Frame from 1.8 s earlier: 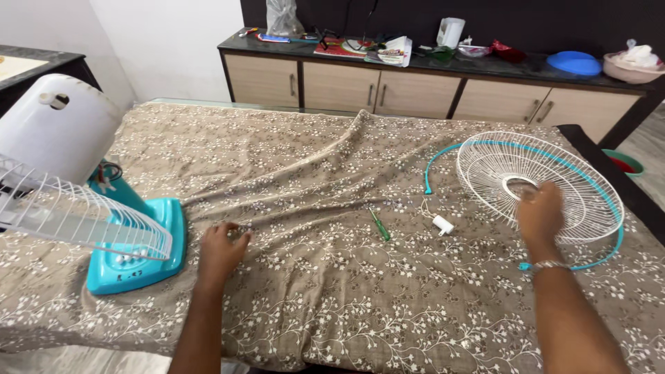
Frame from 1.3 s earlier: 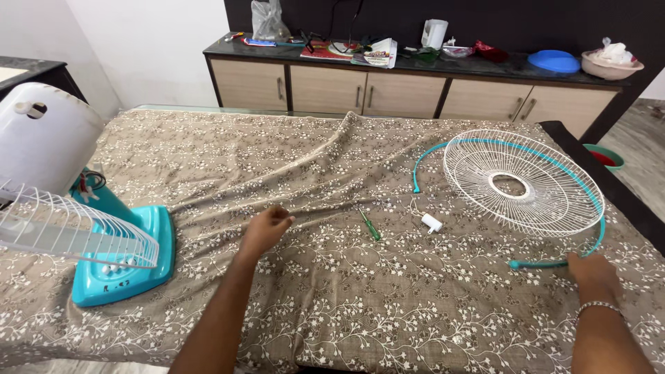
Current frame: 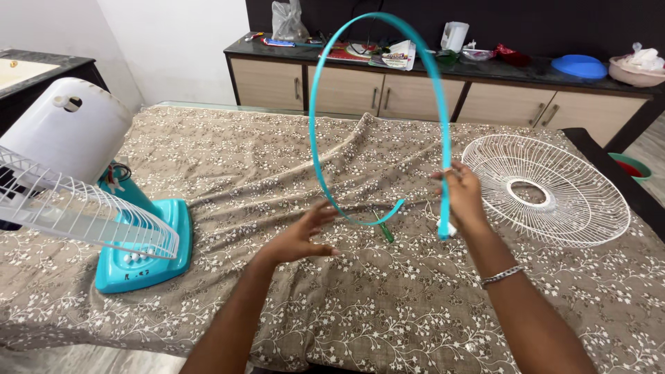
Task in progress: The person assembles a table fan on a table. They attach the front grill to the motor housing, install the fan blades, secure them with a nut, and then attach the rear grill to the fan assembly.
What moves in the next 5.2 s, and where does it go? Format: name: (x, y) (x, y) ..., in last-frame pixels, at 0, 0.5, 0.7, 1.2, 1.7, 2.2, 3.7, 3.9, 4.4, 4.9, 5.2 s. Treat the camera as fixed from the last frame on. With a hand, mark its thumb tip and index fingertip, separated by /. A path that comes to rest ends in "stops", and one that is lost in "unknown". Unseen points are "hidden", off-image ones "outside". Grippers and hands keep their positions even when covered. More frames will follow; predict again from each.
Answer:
teal plastic fan rim ring: (379, 123) (334, 191) (329, 204) (333, 213) (330, 205) (330, 203) (328, 209) stops
left hand: (336, 250)/(334, 199) (269, 199)/(258, 192) (258, 204)/(244, 198) (313, 245)/(308, 231) (301, 264)/(302, 262) (314, 261)/(315, 241) (320, 249)/(316, 244) (318, 249)/(316, 243) (338, 245)/(340, 234) (349, 246)/(347, 237) (342, 254)/(340, 248)
right hand: (446, 171)/(446, 163) (411, 200)/(410, 196) (406, 219)/(408, 210) (430, 221)/(432, 219) (430, 228)/(432, 226) (427, 235)/(434, 234) (427, 230)/(433, 232) (426, 234)/(432, 235) (393, 217)/(391, 222) (375, 232)/(371, 238) (390, 223)/(390, 236)

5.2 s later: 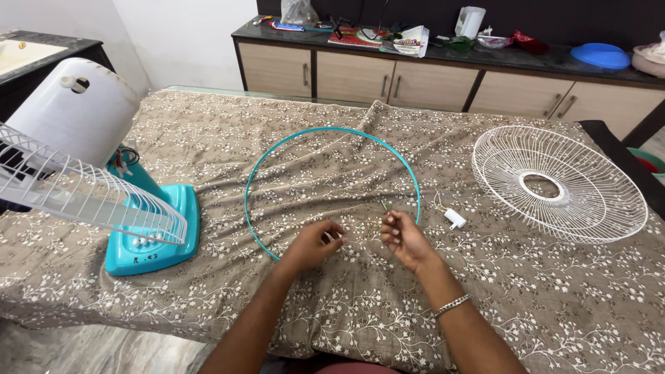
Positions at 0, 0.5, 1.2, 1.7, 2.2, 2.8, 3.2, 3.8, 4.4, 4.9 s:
teal plastic fan rim ring: (332, 197) (329, 199) (323, 193) stops
left hand: (346, 241)/(343, 235) (404, 270)/(401, 249) (345, 220)/(345, 212) (352, 225)/(352, 215) (358, 231)/(357, 218) (359, 232)/(358, 218) (361, 232)/(359, 218) (355, 229)/(355, 217) (348, 226)/(347, 220) (360, 233)/(358, 227)
right hand: (394, 211)/(394, 224) (420, 211)/(414, 214) (376, 214)/(369, 212) (368, 219)/(360, 221) (370, 222)/(366, 222) (370, 221)/(368, 221) (369, 224)/(367, 223) (368, 222)/(360, 223) (367, 223)/(354, 224) (369, 221)/(363, 234)

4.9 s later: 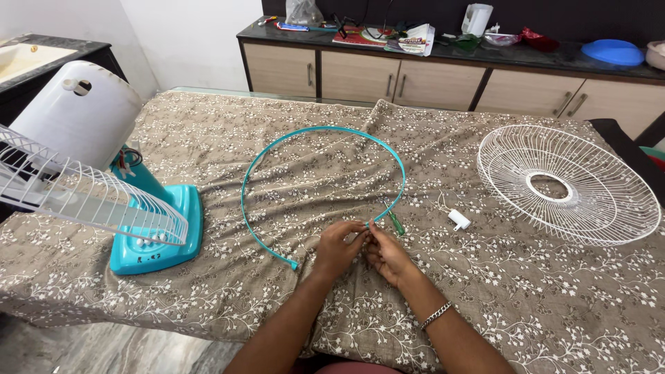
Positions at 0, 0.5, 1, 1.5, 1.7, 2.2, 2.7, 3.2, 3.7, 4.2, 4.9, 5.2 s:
teal plastic fan rim ring: (323, 192) (324, 196) (325, 194) (333, 188) (341, 186) (344, 183) (347, 179) (350, 176) (350, 181) (343, 180) stops
left hand: (364, 235)/(363, 228) (359, 237)/(355, 230) (272, 285)/(289, 251) (309, 248)/(310, 241) (337, 245)/(333, 234) (350, 239)/(347, 229) (348, 240)/(345, 229) (350, 238)/(345, 228) (349, 241)/(343, 233) (347, 239)/(341, 229) (373, 249)/(375, 239) (372, 250)/(373, 241)
right hand: (374, 223)/(367, 236) (369, 228)/(363, 227) (363, 232)/(356, 232) (367, 230)/(363, 230) (369, 230)/(365, 228) (367, 229)/(365, 223) (366, 231)/(367, 221) (365, 231)/(368, 219) (358, 233)/(359, 233) (361, 227)/(360, 244) (415, 214)/(375, 214) (415, 213)/(373, 212)

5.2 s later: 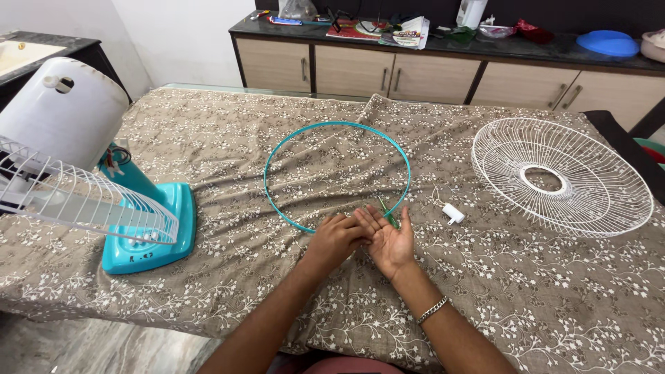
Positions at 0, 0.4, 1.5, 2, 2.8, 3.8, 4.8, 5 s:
teal plastic fan rim ring: (338, 178) (337, 178) (334, 181) (365, 178) (367, 173) (362, 174) stops
left hand: (367, 246)/(368, 236) (367, 245)/(366, 234) (320, 245)/(322, 240) (321, 229)/(324, 223) (322, 217)/(325, 211) (322, 221)/(311, 209) (316, 221)/(299, 203) (319, 223)/(313, 199)
right hand: (410, 208)/(368, 208) (410, 205)/(364, 206) (348, 248)/(334, 245) (342, 235)/(332, 225) (341, 226)/(333, 214) (340, 228)/(331, 217) stops

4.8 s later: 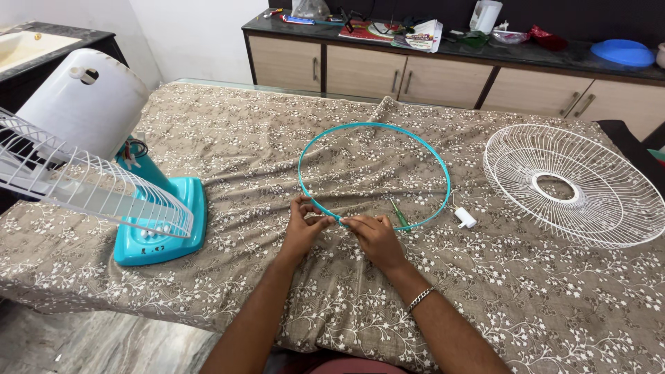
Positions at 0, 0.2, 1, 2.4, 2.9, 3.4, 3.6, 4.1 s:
teal plastic fan rim ring: (374, 178) (374, 178) (376, 177) (371, 176) (368, 171) (357, 161) stops
green-handled screwdriver: (400, 216) (400, 216) (400, 216) (400, 216) (400, 214) (399, 212) (396, 219) (364, 219)
left hand: (329, 220)/(312, 201) (332, 223)/(326, 198) (330, 213)/(332, 205) (339, 223)/(342, 212) (336, 219)/(330, 216) (324, 203)/(318, 200) stops
right hand: (351, 231)/(342, 220) (350, 231)/(343, 220) (353, 231)/(348, 219) (355, 227)/(353, 220) (360, 221)/(368, 211) (395, 219)/(405, 219) (389, 222)/(396, 216) (365, 227)/(364, 216)

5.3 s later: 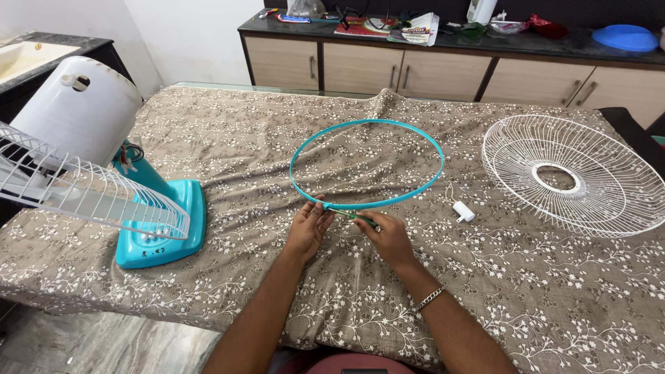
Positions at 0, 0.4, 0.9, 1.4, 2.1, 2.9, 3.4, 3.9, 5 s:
green-handled screwdriver: (359, 217) (359, 216) (356, 214) (355, 216) (355, 215) (354, 217) (354, 217) (372, 227) hidden
right hand: (356, 223)/(358, 215) (356, 223)/(358, 214) (361, 221)/(368, 215) (358, 224)/(363, 222) (357, 223)/(366, 217) (356, 225)/(364, 222) (358, 221)/(362, 222) (369, 230)/(377, 226) (388, 200)/(395, 206)

